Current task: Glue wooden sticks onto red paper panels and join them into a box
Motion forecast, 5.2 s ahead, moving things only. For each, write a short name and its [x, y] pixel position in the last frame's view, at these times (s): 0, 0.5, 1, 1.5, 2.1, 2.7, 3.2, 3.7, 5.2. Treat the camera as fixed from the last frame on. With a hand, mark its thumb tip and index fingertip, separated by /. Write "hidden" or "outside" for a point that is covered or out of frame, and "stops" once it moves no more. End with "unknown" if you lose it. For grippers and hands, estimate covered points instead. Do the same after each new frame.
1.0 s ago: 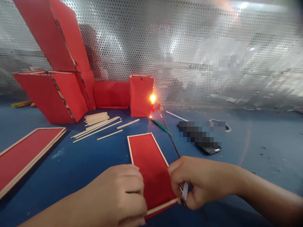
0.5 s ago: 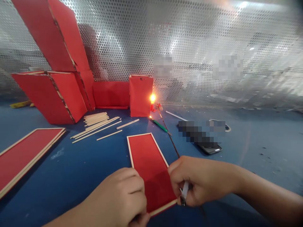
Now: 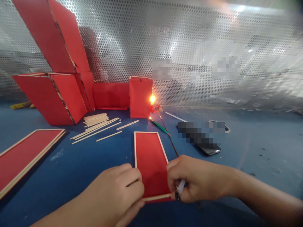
red paper panel with wooden edging: [151, 163] [153, 160] [147, 157] stops
flat wooden stick: [159, 197] [157, 192] [155, 186] [155, 187] [155, 186] [155, 187] [154, 188] [159, 202] [159, 171]
translucent glue stick with burnt tip: [182, 185] [181, 181] [179, 172] [178, 171] [178, 170] [177, 169] [180, 165] [182, 180] [172, 134]
left hand: [140, 195]/[138, 201] [138, 191]/[136, 197] [134, 192]/[134, 198] [131, 189]/[135, 193] [136, 184]/[141, 175] [138, 186]/[141, 160] [133, 179]/[143, 163] [132, 175]/[143, 162] [164, 164]/[158, 164]
right hand: [178, 198]/[176, 201] [176, 197]/[175, 197] [172, 184]/[171, 187] [174, 184]/[172, 187] [173, 184]/[172, 187] [173, 185]/[173, 186] [171, 179]/[173, 183] [178, 194]/[177, 198] [167, 145]/[165, 137]

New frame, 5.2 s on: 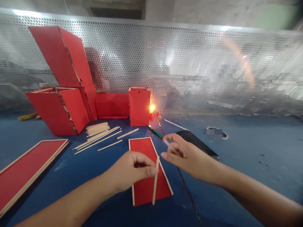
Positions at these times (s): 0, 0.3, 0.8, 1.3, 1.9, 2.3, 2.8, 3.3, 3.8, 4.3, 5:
flat wooden stick: [156, 180] [142, 148] [138, 146] stops
translucent glue stick with burnt tip: [168, 144] [165, 109] [157, 112] stops
left hand: [160, 174]/[155, 174] [142, 141]/[140, 146] [137, 137]/[135, 146] stops
right hand: [163, 155]/[162, 147] [164, 113]/[161, 112] [156, 112]/[158, 111] stops

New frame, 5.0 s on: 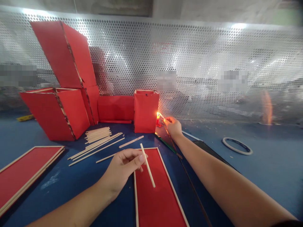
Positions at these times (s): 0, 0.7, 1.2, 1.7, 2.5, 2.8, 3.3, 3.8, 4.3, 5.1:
flat wooden stick: [148, 165] [147, 165] [149, 167] [147, 168] [153, 186] [153, 186] [153, 186] [152, 186] [153, 186] [149, 175]
translucent glue stick with burnt tip: [164, 118] [164, 119] [172, 114] [186, 144] [172, 157] [172, 160] [171, 161] [168, 160] [168, 158] [168, 162]
left hand: [146, 155]/[144, 162] [147, 154]/[144, 161] [148, 156]/[145, 163] [150, 158]/[145, 166] [158, 167]/[149, 179] [159, 169]/[150, 178] [159, 167]/[148, 179] [158, 167]/[149, 179] [161, 173]/[148, 179] [152, 158]/[145, 169]
right hand: [163, 119]/[164, 119] [162, 119]/[164, 118] [170, 112]/[170, 113] [171, 153]/[173, 135] [174, 152]/[173, 155] [173, 156]/[171, 158] [172, 157]/[171, 160] [173, 161]/[171, 160] [173, 158]/[172, 158] [173, 162]/[171, 162]

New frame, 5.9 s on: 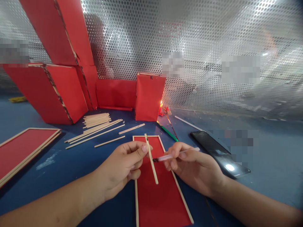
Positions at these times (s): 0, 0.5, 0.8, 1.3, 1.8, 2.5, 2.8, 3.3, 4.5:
flat wooden stick: [151, 159] [151, 159] [152, 160] [152, 161] [151, 160] [150, 156] [147, 152] [147, 152] [148, 154]
translucent glue stick with burnt tip: [176, 154] [175, 154] [175, 152] [173, 150] [174, 151] [177, 158] [177, 161] [177, 163] [171, 157]
left hand: [155, 142]/[145, 155] [155, 143]/[145, 155] [156, 143]/[146, 155] [156, 145]/[147, 156] [155, 144]/[147, 156] [153, 143]/[144, 153] stops
right hand: [177, 156]/[176, 156] [176, 155]/[175, 155] [176, 153]/[175, 154] [175, 153]/[174, 152] [175, 152]/[173, 152] [180, 160]/[179, 162] [182, 162]/[179, 165] [181, 163]/[179, 168] [183, 148]/[172, 158]

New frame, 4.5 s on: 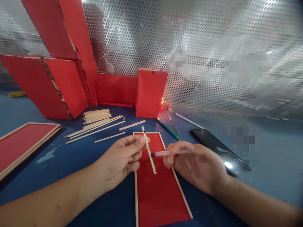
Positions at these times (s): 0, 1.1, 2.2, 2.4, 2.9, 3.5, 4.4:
flat wooden stick: [149, 150] [147, 150] [153, 164] [150, 157] [146, 143] [171, 188] [162, 211]
translucent glue stick with burnt tip: [173, 153] [166, 161] [169, 165] [171, 159] [195, 163] [189, 175] [188, 193]
left hand: [154, 136]/[143, 147] [150, 137]/[140, 148] [158, 146]/[147, 158] [153, 141]/[143, 155] [148, 133]/[138, 143] [173, 165]/[162, 181] [145, 159]/[150, 154]
right hand: [185, 144]/[174, 154] [165, 159]/[160, 166] [165, 164]/[167, 168] [168, 157]/[168, 160] [172, 164]/[174, 168] [171, 192]/[180, 207] [166, 217]/[169, 225]

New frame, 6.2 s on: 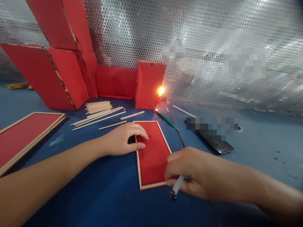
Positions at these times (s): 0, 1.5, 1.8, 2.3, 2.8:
translucent glue stick with burnt tip: [179, 183] [175, 159] [174, 161] [177, 166] [174, 131]
left hand: [144, 146]/[147, 141] [151, 190]/[151, 146] [150, 190]/[151, 147] [148, 192]/[151, 146] [150, 156]/[152, 144]
right hand: [177, 184]/[179, 193] [174, 182]/[181, 178] [174, 178]/[180, 179] [177, 179]/[184, 181] [169, 138]/[172, 144]

